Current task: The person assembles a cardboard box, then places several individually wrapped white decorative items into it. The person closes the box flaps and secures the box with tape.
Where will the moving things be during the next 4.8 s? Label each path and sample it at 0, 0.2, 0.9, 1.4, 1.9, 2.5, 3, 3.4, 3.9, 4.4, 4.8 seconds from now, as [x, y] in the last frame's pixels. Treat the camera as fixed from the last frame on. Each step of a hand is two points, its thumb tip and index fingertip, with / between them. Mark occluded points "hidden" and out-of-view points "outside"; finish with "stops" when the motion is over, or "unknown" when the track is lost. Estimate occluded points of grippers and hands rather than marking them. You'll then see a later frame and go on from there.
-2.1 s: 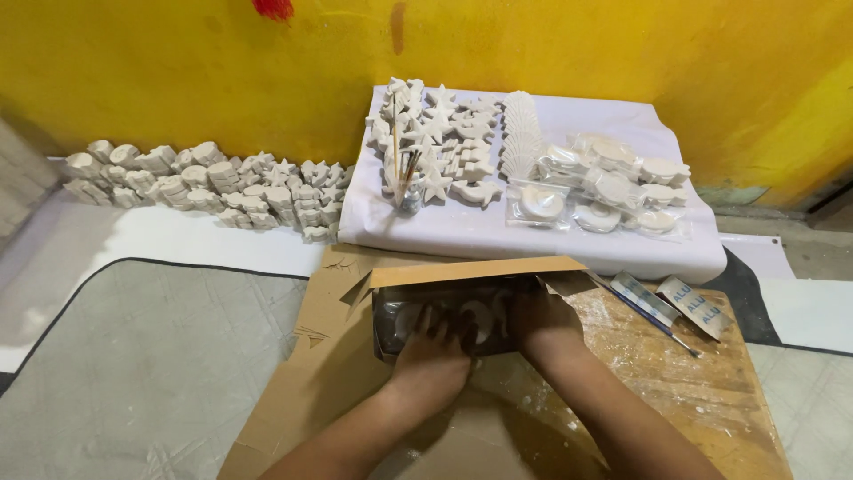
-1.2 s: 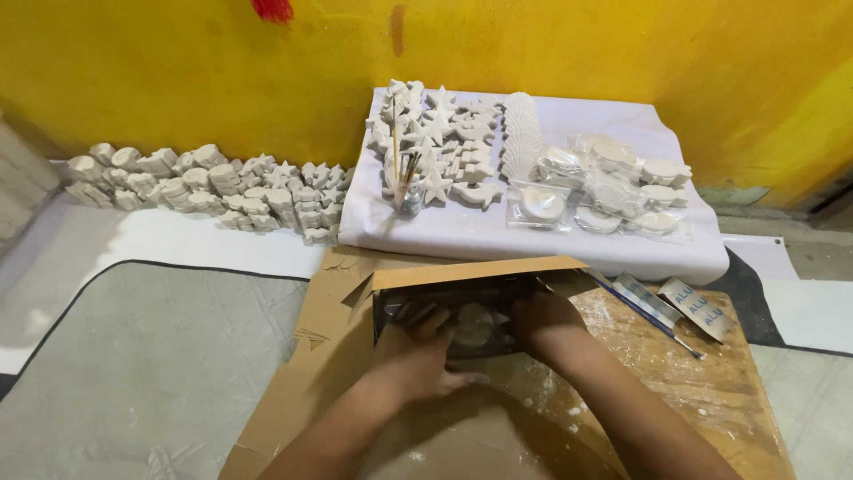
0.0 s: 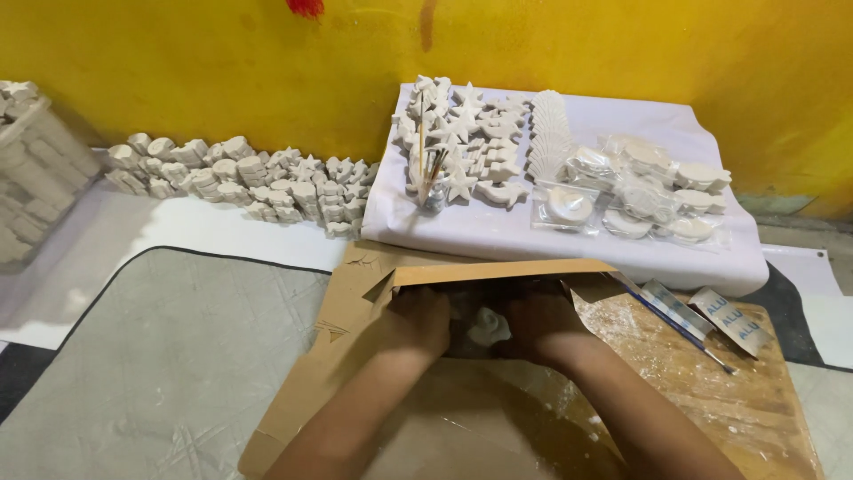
wrapped white spiral shell: hidden hidden hidden hidden hidden hidden [526, 320] [515, 316] [502, 310] stops
wrapped white spiral shell: [486, 325] [486, 327] [483, 329] [480, 325] [471, 321] [467, 319] stops
left hand: [435, 321]/[433, 319] [434, 319]/[429, 323] [430, 305]/[425, 316] [424, 341]/[432, 319] [422, 353]/[426, 327] [427, 352]/[431, 313] [466, 304]/[455, 311] [476, 313]/[471, 310] [477, 314]/[464, 307] [458, 347]/[462, 326] [483, 324]/[463, 319]
right hand: [481, 346]/[513, 317] [480, 345]/[514, 321] [474, 342]/[499, 320] [476, 347]/[514, 332] [468, 341]/[501, 329] [458, 339]/[482, 321] [537, 330]/[558, 312] [517, 312]/[531, 311] [521, 322]/[524, 324] [511, 320]/[513, 317] [569, 323]/[566, 326]

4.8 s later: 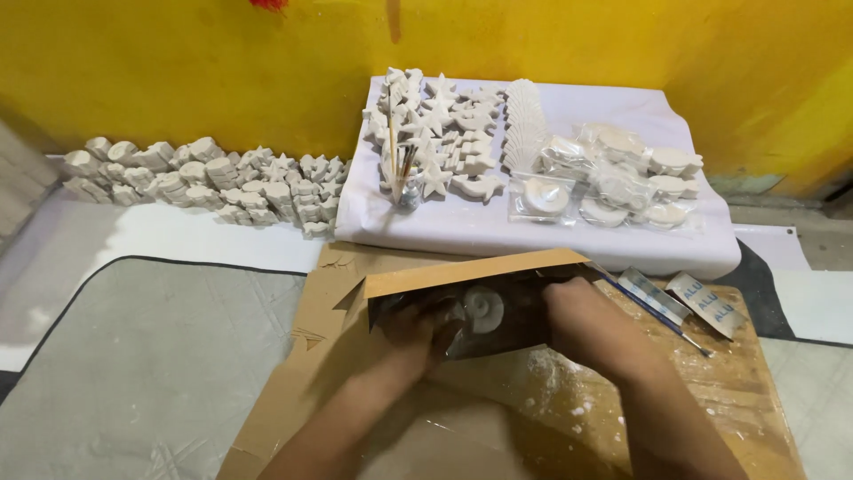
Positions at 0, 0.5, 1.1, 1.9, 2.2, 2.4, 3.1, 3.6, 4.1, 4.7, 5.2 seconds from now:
wrapped white plaster figure: [564, 156] [564, 156] [564, 156] [564, 150] [582, 145] [608, 123] [520, 295] [525, 294] [523, 302] [520, 311] [518, 300]
left hand: [462, 323]/[442, 318] [513, 368]/[502, 315] [499, 359]/[504, 329] [505, 344]/[478, 281] [503, 350]/[478, 277] [495, 342]/[472, 279] [483, 346]/[478, 295] [497, 365]/[466, 335] [499, 363]/[474, 331] [496, 367]/[493, 316] [480, 365]/[474, 336]
right hand: [548, 319]/[545, 322] [700, 233]/[685, 216] [625, 197]/[630, 189] [549, 162]/[576, 162] [568, 153]/[597, 158] [610, 139]/[616, 145] [521, 333]/[547, 329] [522, 298]/[542, 299] [526, 316]/[528, 297] [543, 327]/[541, 309] [526, 313]/[528, 307]

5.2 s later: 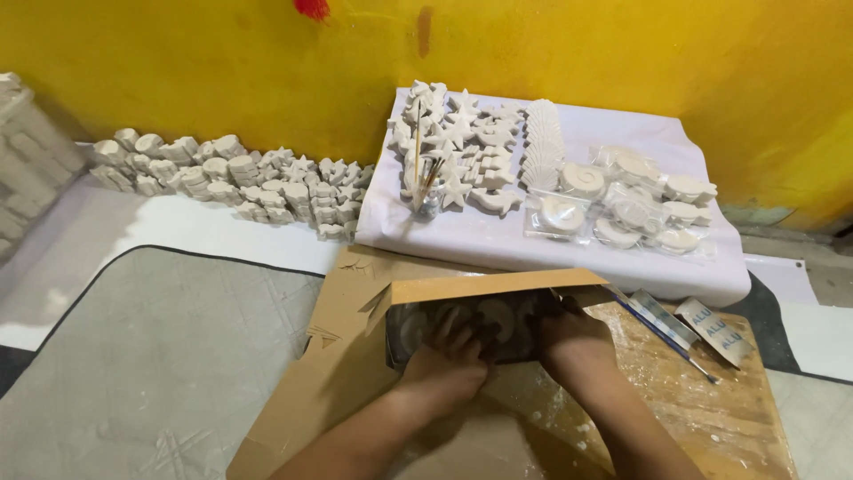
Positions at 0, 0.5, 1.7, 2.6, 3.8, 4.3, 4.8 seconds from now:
brown cardboard box: [477, 317] [481, 314] [491, 293] [491, 300] stops
left hand: [491, 376]/[485, 347] [447, 362]/[441, 333] [389, 261]/[408, 241] [400, 276]/[394, 299] [389, 303]/[392, 300] [398, 280]/[403, 278] [397, 302]/[407, 267]
right hand: [538, 328]/[540, 323] [657, 301]/[640, 281] [575, 291]/[578, 287] [563, 285]/[571, 301] [566, 293]/[569, 289] [566, 291]/[575, 297] [564, 289]/[572, 290]

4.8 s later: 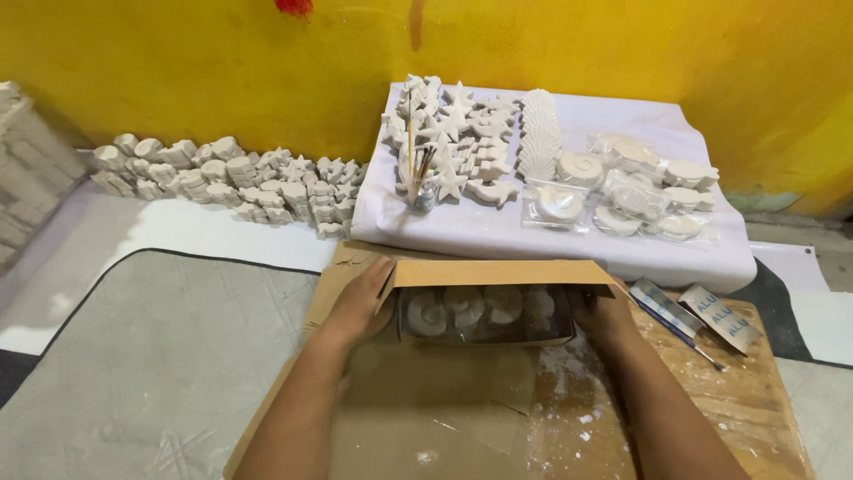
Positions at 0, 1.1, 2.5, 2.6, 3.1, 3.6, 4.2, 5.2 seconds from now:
brown cardboard box: [488, 297] [485, 318] [483, 325] [483, 323] [484, 320] [480, 327] [456, 348] [471, 338]
left hand: [392, 296]/[402, 261] [412, 291]/[396, 304] [443, 305]/[392, 283] [448, 305]/[398, 264] [435, 288]/[427, 266] [382, 269]/[411, 275] [452, 357]/[434, 285] [440, 432]/[461, 345]
right hand: [562, 278]/[571, 279] [559, 306]/[567, 302] [552, 289]/[551, 282] [552, 289]/[552, 282] [552, 292]/[561, 285] [536, 302]/[556, 284] [501, 268]/[508, 262] [479, 448]/[492, 389]

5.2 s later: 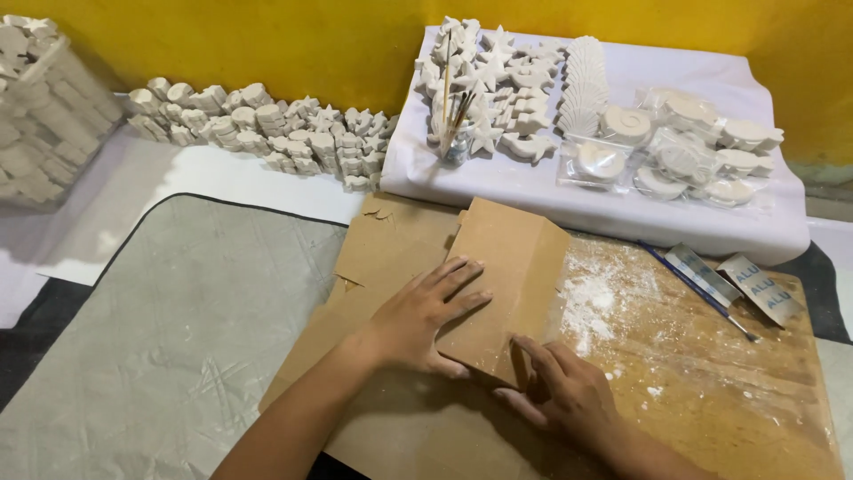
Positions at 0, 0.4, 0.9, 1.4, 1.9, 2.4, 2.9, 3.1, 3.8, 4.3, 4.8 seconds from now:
left hand: [464, 375]/[490, 295] [496, 374]/[488, 303] [504, 373]/[491, 300] [471, 377]/[400, 329] [483, 395]/[472, 388] [510, 388]/[522, 372] [513, 391]/[519, 373] [512, 394]/[512, 368] [517, 403]/[521, 374] [513, 409]/[518, 402] [519, 401]/[526, 384]
right hand: [500, 392]/[517, 339] [535, 382]/[543, 338] [555, 379]/[553, 366] [548, 386]/[552, 349] [555, 387]/[551, 354] [542, 394]/[549, 354] [526, 370]/[554, 337] [524, 368]/[549, 336] [522, 373]/[544, 338] [563, 389]/[563, 364] [541, 395]/[552, 364]

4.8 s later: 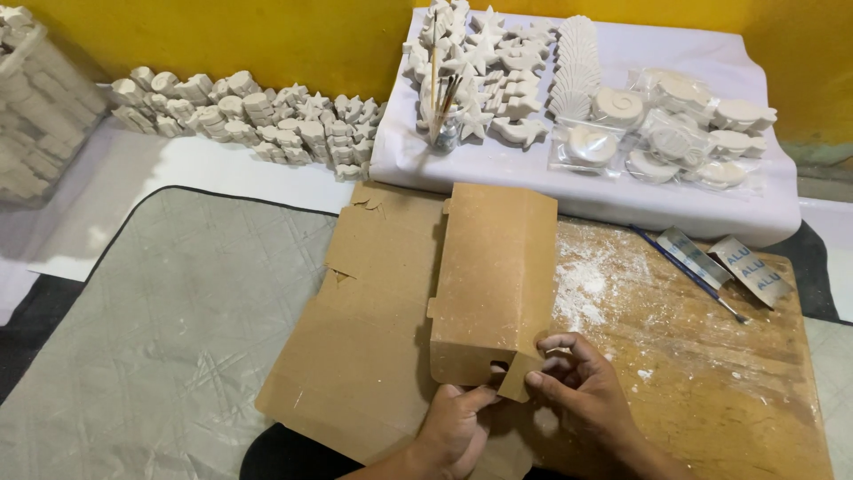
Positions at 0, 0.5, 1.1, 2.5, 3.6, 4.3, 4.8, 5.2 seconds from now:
brown cardboard box: [493, 287] [492, 286] [491, 284] [491, 286] [482, 283] [469, 274] [448, 279] [441, 273]
left hand: [508, 387]/[515, 370] [511, 382]/[510, 367] [510, 383]/[517, 367] [495, 369]/[512, 381] [500, 384]/[478, 317] [499, 368]/[501, 314] [506, 361]/[499, 309] [521, 342]/[500, 292]
right hand: [530, 380]/[541, 350] [518, 387]/[533, 351] [519, 397]/[536, 347] [535, 368]/[534, 352] [538, 362]/[522, 300] [513, 323]/[513, 265] [499, 295]/[484, 258] [542, 280]/[520, 271]

